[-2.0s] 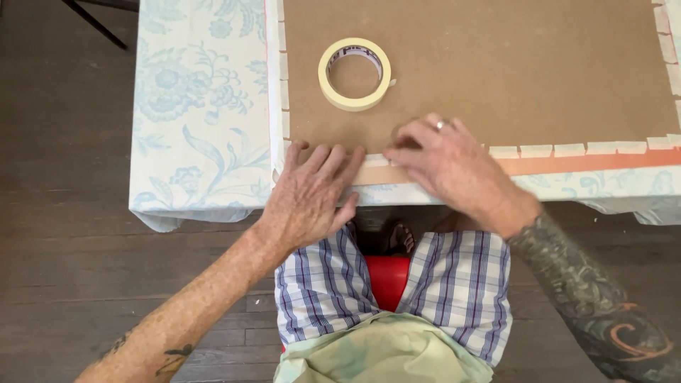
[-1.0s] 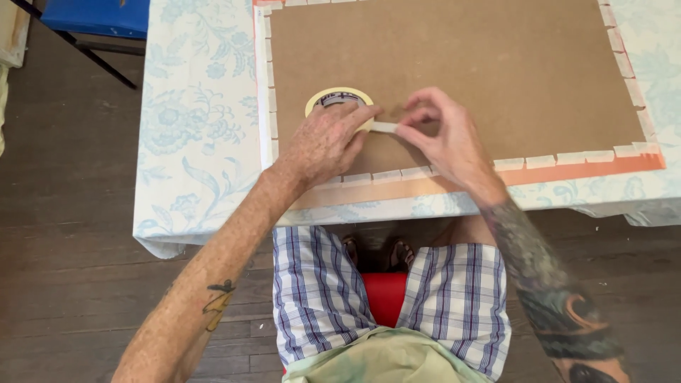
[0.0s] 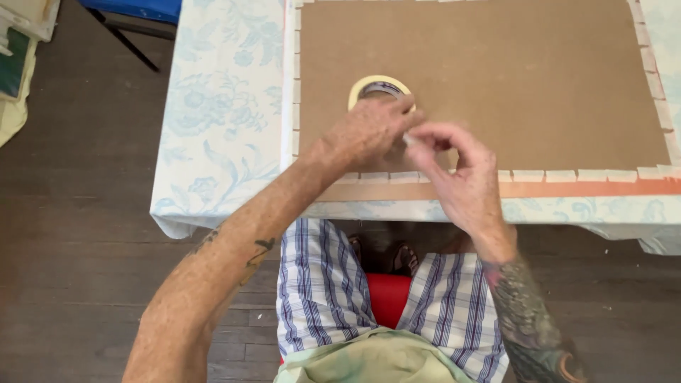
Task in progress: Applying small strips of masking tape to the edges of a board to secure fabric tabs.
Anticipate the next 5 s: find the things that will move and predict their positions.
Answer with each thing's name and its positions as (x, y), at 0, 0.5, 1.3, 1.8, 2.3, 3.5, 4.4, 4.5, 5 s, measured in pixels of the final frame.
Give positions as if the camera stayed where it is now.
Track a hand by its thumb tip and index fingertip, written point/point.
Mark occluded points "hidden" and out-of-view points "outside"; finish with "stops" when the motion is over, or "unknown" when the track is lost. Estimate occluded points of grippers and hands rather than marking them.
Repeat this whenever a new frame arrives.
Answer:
small strip of masking tape: (409, 139) (358, 165) (338, 173) (316, 177) (316, 181) stops
left hand: (405, 136)/(419, 125) (293, 211)/(264, 194) (287, 195)/(285, 185) (286, 191)/(287, 183) (282, 186)/(269, 173) (279, 187)/(264, 177) stops
right hand: (407, 150)/(412, 132) (358, 171)/(364, 155) (337, 177)/(344, 166) (317, 181)/(319, 172) (312, 176)/(311, 163) (313, 185)/(307, 162) (307, 189)/(306, 165) (304, 190)/(306, 166) (314, 187)/(312, 164)

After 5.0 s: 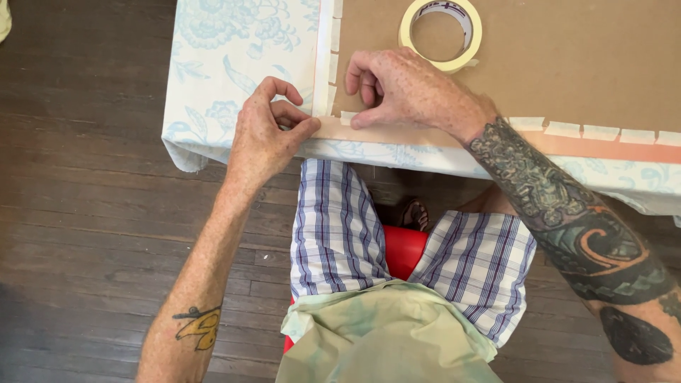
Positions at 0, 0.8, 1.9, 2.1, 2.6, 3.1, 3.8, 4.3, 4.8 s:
left hand: (317, 122)/(298, 107) (316, 121)/(300, 106) (313, 127)/(325, 112) (360, 128)/(346, 112) (349, 120)/(333, 105) (345, 117)/(333, 100) (335, 114)/(332, 94) (336, 114)/(334, 99) (328, 114)/(340, 94)
right hand: (355, 125)/(356, 97) (358, 125)/(351, 97) (350, 125)/(340, 107) (349, 127)/(342, 103) (362, 126)/(375, 121) (357, 120)/(375, 118) (359, 117)/(372, 116) (358, 121)/(373, 117) (359, 124)/(370, 110)

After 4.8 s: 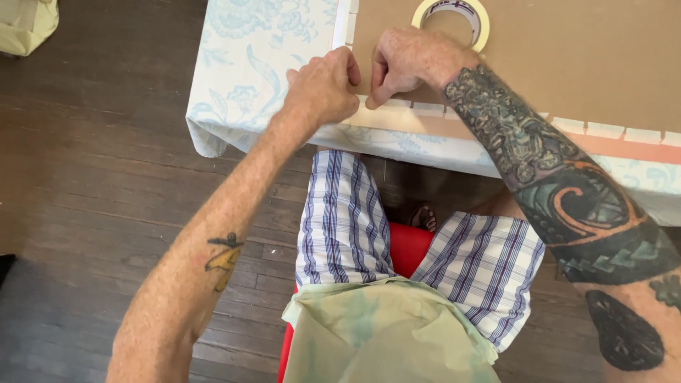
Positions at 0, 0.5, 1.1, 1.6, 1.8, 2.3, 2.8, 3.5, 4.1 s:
left hand: (341, 101)/(354, 83) (358, 106)/(341, 79) (353, 105)/(340, 71) (346, 103)/(342, 75) (343, 78)/(343, 74) (344, 71)/(342, 70) (343, 64)/(344, 65) (350, 69)/(344, 69) (416, 76)/(432, 47)
right hand: (370, 111)/(382, 98) (370, 108)/(389, 88) (369, 89)/(372, 97) (367, 104)/(380, 108) (348, 105)/(355, 111) (356, 101)/(377, 108) (364, 93)/(380, 103) (362, 100)/(376, 105) (500, 105)/(499, 89)

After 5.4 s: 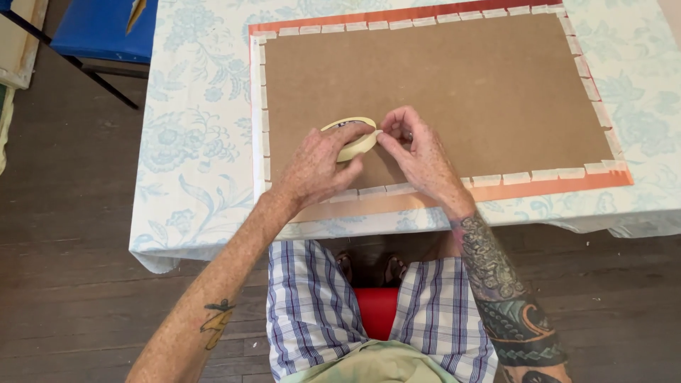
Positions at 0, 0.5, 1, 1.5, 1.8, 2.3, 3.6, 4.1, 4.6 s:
roll of masking tape: (349, 138) (350, 141) (336, 142) (359, 146) (365, 144) (367, 140) (360, 134) stops
small strip of masking tape: hidden hidden hidden (395, 149) (404, 145) (411, 146) (295, 181) (249, 196) (251, 215)
left hand: (362, 159)/(375, 132) (361, 158)/(370, 130) (345, 165)/(354, 140) (381, 151)/(380, 151) (392, 146)/(385, 147) (392, 144)/(385, 148) (268, 223)/(251, 220) (264, 217)/(260, 217) (252, 220)/(257, 211)
right hand: (379, 137)/(382, 126) (373, 141)/(376, 121) (360, 142)/(360, 134) (411, 151)/(412, 145) (391, 148)/(434, 105) (394, 145)/(394, 140) (292, 207)/(303, 152) (270, 217)/(258, 146) (257, 219)/(222, 154)

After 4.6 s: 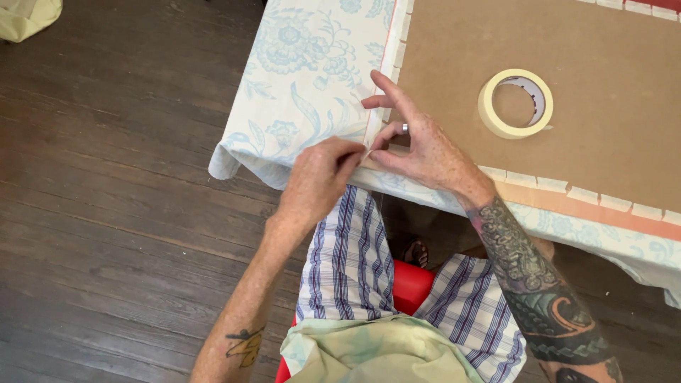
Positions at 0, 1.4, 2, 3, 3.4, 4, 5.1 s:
small strip of masking tape: (367, 152) (389, 146) (379, 149) (376, 147) stops
left hand: (361, 158)/(367, 150) (365, 150)/(357, 135) stops
right hand: (375, 158)/(374, 72) (387, 141)/(386, 111) (378, 142)/(391, 129) (376, 142)/(386, 130) (375, 139)/(385, 130) (369, 146)/(380, 129) (372, 145)/(379, 128)

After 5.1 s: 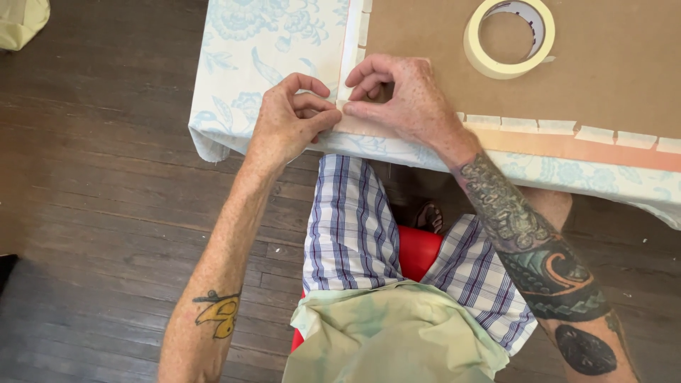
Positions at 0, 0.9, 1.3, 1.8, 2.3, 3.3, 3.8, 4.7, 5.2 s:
left hand: (340, 112)/(328, 97) (342, 114)/(330, 101) (346, 114)/(337, 97) (345, 111)/(341, 105) (345, 108)/(342, 108) (337, 111)/(332, 85) stops
right hand: (343, 108)/(349, 88) (349, 116)/(369, 112) (348, 116)/(368, 113) (348, 114)/(368, 111) (349, 112)/(368, 113) (349, 105)/(366, 115) (351, 113)/(363, 105) (354, 113)/(369, 100) (354, 114)/(370, 97)

